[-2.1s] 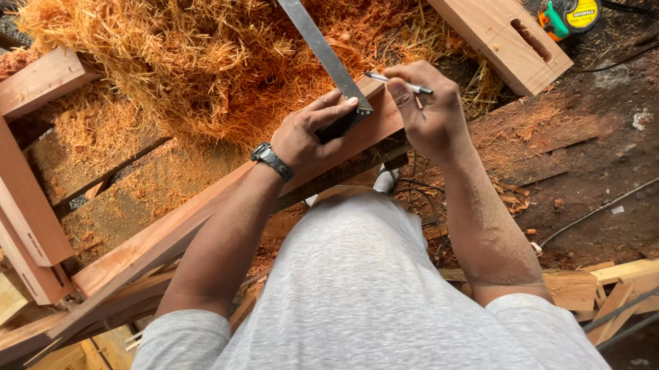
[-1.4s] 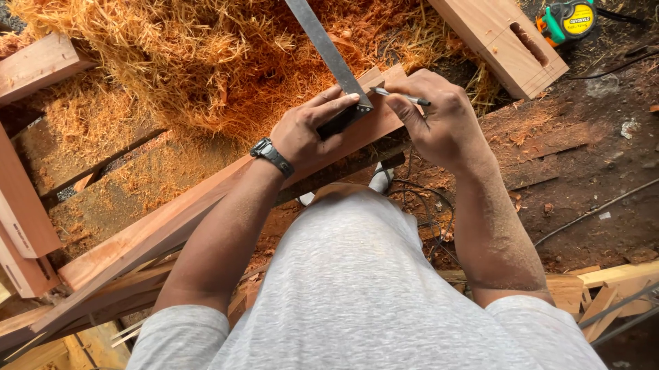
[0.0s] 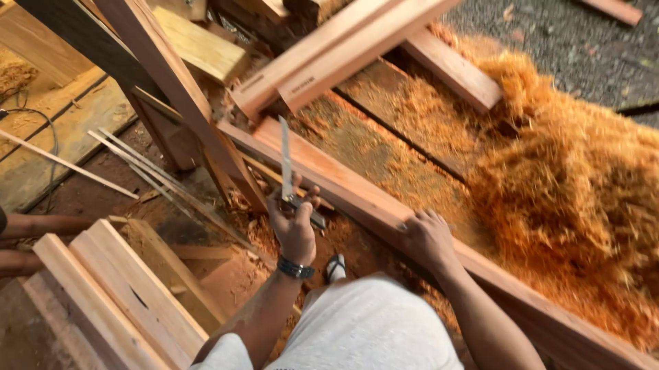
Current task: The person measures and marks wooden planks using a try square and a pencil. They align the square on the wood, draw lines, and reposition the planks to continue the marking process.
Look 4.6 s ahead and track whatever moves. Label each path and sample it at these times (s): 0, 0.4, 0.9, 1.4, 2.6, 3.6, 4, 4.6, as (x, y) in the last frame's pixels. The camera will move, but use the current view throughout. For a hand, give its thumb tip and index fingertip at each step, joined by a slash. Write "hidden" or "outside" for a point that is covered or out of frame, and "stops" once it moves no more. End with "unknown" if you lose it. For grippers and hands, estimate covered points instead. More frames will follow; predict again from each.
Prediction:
try square with steel blade and black handle: (286, 177) (329, 159) (388, 161) (337, 136) (316, 116) (327, 125) stops
pencil: (505, 277) (479, 250) (415, 219) (352, 190) (320, 159) (336, 177) (333, 174) (333, 172)
long reddish wooden plank: (443, 252) (461, 253) (460, 265) (460, 265) (434, 258) (449, 270) (455, 274) (459, 276)
left hand: (307, 203)/(289, 188) (318, 178)/(316, 177) (370, 190)/(367, 196) (332, 162)/(331, 169) (323, 169)/(338, 158) (332, 167)/(341, 162) stops
right hand: (400, 238)/(410, 230) (463, 256)/(467, 246) (425, 236)/(441, 218) (335, 190)/(347, 180) (308, 154)/(315, 142) (328, 182)/(334, 165) (327, 177)/(332, 164) (325, 174)/(331, 163)

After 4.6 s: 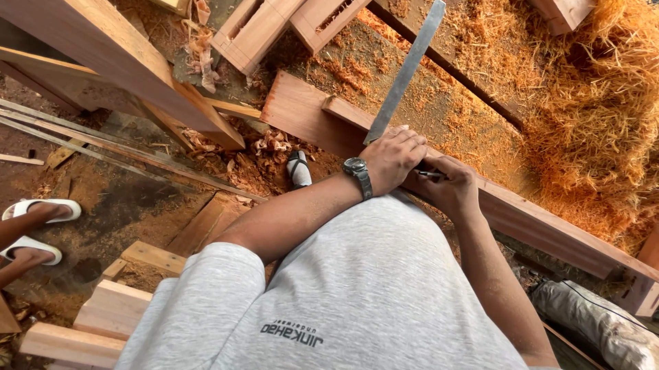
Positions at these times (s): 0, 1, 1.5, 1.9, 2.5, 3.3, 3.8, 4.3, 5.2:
try square with steel blade and black handle: (397, 90) (397, 90) (411, 60) (411, 60) (411, 60) (409, 65) (410, 61) (412, 57) (526, 137)
pencil: (428, 174) (474, 134) (394, 100) (383, 99) (386, 97) (386, 96) (386, 96) (388, 91) (584, 214)
long reddish wooden plank: (484, 200) (474, 186) (452, 179) (452, 176) (452, 177) (486, 198) (494, 199) (497, 201) (484, 192)
left hand: (414, 157)/(422, 150) (414, 153)/(426, 150) (412, 153)/(421, 152) (409, 156)/(418, 158) (411, 156)/(415, 160) (401, 157)/(406, 161) (400, 158)/(407, 160) (403, 159)/(416, 156) (486, 219)/(505, 215)
right hand: (415, 176)/(422, 159) (467, 138)/(470, 158) (385, 93)/(391, 108) (371, 95)/(379, 111) (375, 92)/(382, 106) (377, 91)/(382, 104) (376, 89)/(380, 103) (378, 86)/(382, 95) (574, 192)/(562, 203)

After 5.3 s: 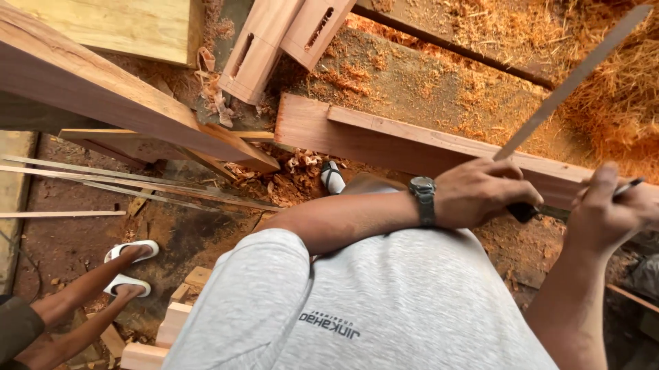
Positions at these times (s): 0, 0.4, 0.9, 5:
try square with steel blade and black handle: (551, 103) outside outside hidden
pencil: (624, 188) (623, 238) hidden hidden
long reddish wooden plank: (530, 168) (530, 168) (530, 168) (499, 126)
left hand: (517, 206)/(540, 199) (626, 305)/(651, 301) (654, 319)/outside (481, 133)/(469, 100)
right hand: (611, 165)/(584, 187) (615, 244)/(596, 230) outside unknown

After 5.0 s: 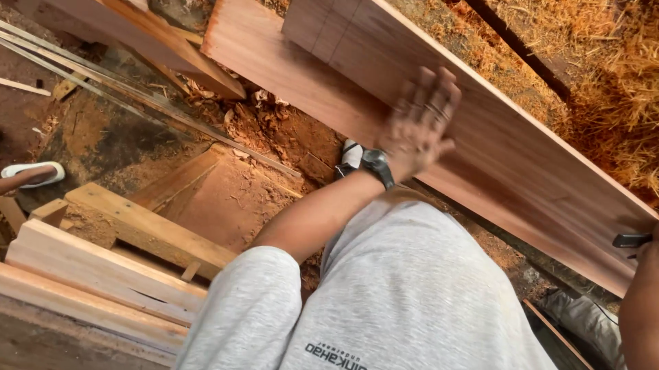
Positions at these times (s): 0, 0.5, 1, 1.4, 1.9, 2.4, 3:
long reddish wooden plank: (484, 134) (478, 132) (522, 159) (552, 182) (641, 238) (646, 240) (649, 239)
left hand: (456, 138)/(455, 90) (387, 55)/(325, 6) (581, 172)/(543, 143) (573, 158)/(533, 137) (655, 250)/outside outside/(653, 198) outside

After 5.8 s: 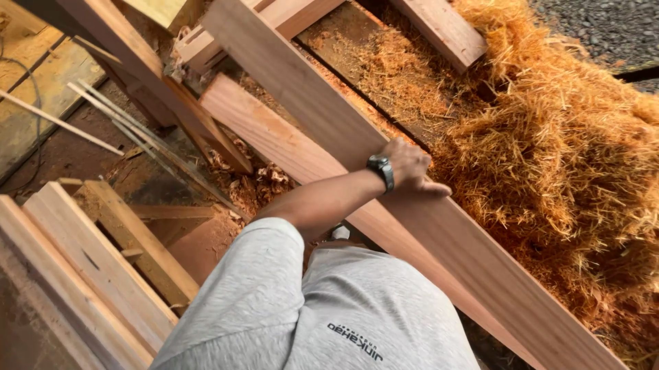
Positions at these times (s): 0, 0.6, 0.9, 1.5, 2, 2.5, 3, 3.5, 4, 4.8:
long reddish wooden plank: (407, 195) (464, 119) (512, 103) (517, 133) stops
long reddish wooden plank: (376, 221) (351, 210) (346, 207) (350, 210) (352, 209) (368, 207) (362, 212) (391, 222) (394, 206) (358, 159)
left hand: (449, 191)/(410, 175) (489, 117)/(447, 102) (514, 83)/(460, 78) (486, 151)/(494, 112) (346, 228)/(393, 200) (364, 207)/(379, 193) (357, 205)/(370, 203) (378, 199)/(371, 211) (375, 200)/(389, 201) (270, 200)/(264, 172)
right hand: (617, 343)/(610, 344) (613, 341)/(626, 343) (591, 364)/(598, 365) (495, 330)/(525, 322) (474, 322)/(491, 280) (501, 329)/(520, 306) (532, 354)/(522, 330) (534, 355)/(528, 339) (520, 349)/(536, 321) (345, 208)/(359, 176)

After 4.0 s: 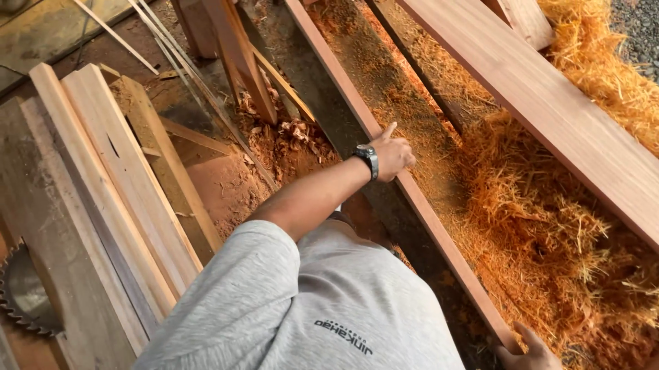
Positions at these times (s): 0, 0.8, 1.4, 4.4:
long reddish wooden plank: (407, 185) (386, 126) stops
left hand: (394, 162)/(408, 168) (294, 133)/(294, 105) (224, 51)/(214, 35) unknown
right hand: (492, 340)/(515, 321) (366, 154)/(389, 127) (339, 56)/(352, 30) (253, 120)/(264, 117)

